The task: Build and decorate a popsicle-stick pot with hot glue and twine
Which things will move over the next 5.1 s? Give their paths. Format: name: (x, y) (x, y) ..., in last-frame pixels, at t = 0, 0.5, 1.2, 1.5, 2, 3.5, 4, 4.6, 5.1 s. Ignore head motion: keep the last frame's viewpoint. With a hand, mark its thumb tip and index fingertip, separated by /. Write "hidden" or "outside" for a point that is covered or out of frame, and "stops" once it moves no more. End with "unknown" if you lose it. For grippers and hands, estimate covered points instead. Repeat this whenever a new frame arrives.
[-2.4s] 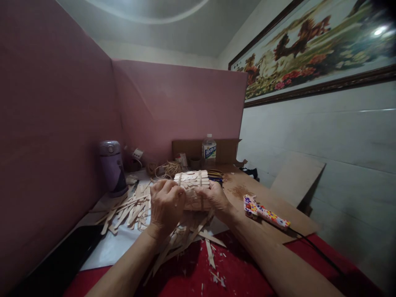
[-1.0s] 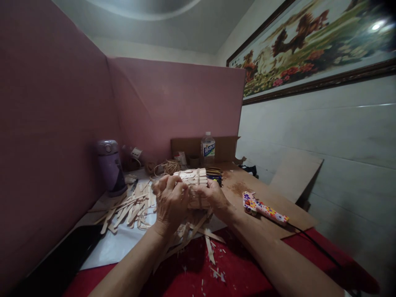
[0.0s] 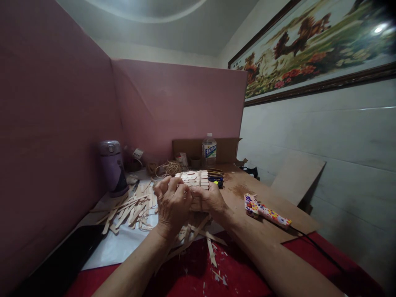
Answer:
floral hot glue gun: (264, 211) (264, 211) (264, 211) (264, 211) (264, 211) (264, 211) (264, 211) (267, 191) (229, 185)
left hand: (187, 189)/(189, 193) (187, 189)/(189, 194) (186, 183)/(178, 172) (193, 188)/(183, 172) (184, 181)/(177, 172) (187, 189)/(189, 192) (188, 188)/(188, 193) (189, 188)/(187, 194) (188, 192)/(186, 197)
right hand: (190, 188)/(187, 178) (190, 186)/(187, 177) (192, 186)/(189, 179) (192, 186)/(190, 179) (193, 186)/(190, 179) (204, 172)/(193, 178) (253, 188)/(252, 188) (266, 203)/(259, 196) (224, 191)/(231, 210)

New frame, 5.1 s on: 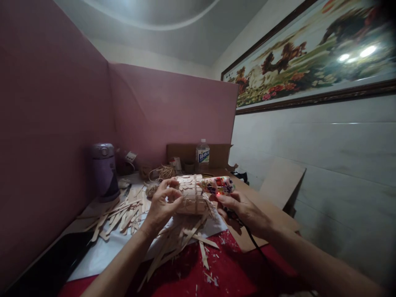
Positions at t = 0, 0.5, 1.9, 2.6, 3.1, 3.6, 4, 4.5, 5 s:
floral hot glue gun: (223, 189) (207, 193) (208, 191) (209, 189) (209, 189) (211, 188) stops
right hand: (217, 195)/(223, 214) (205, 197)/(213, 215) (207, 194)/(218, 214) (207, 193)/(217, 212) (205, 194)/(217, 210) (207, 193)/(216, 211) stops

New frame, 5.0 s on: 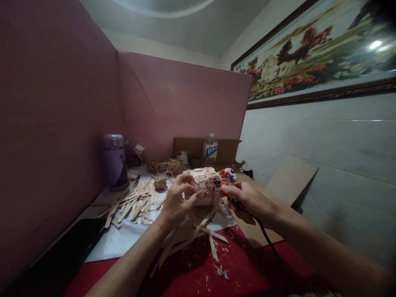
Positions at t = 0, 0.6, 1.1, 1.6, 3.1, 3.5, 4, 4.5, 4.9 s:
floral hot glue gun: (226, 181) (228, 180) (233, 180) (258, 193) (262, 203) stops
short popsicle stick piece: (217, 235) (217, 235) (217, 235) (217, 235) (217, 235) (217, 240) (226, 160) (215, 165) (217, 162)
right hand: (220, 186)/(230, 204) (222, 184)/(230, 205) (225, 183)/(234, 204) (261, 197)/(258, 194) (226, 206)/(228, 214) (223, 232)/(219, 235) (225, 163)/(222, 168) (214, 168)/(209, 171) (219, 168)/(213, 171)

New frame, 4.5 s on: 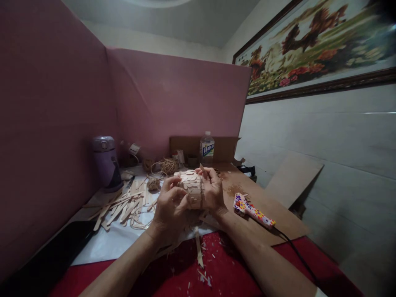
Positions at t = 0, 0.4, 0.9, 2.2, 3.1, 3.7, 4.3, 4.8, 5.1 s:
short popsicle stick piece: (202, 168) (204, 166) (197, 183) (194, 193) hidden hidden hidden hidden hidden
right hand: (203, 171)/(199, 174) (208, 171)/(203, 173) (201, 191)/(193, 186) (193, 191)/(196, 197) (206, 176)/(206, 188) (202, 185)/(206, 191) (200, 186)/(205, 193) stops

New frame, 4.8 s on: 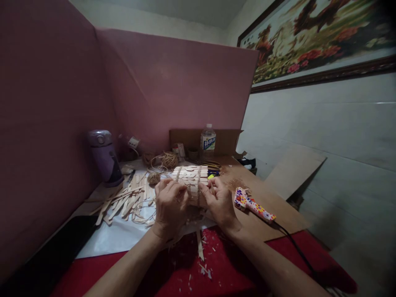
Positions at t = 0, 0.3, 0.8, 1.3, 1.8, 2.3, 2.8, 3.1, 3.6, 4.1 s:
left hand: (186, 189)/(187, 192) (185, 188)/(188, 191) (186, 188)/(188, 192) (187, 188)/(189, 189) (185, 186)/(184, 185) (188, 184)/(177, 169) (188, 184)/(178, 169) (189, 184)/(178, 170) (188, 186)/(178, 171) (182, 181)/(180, 168)

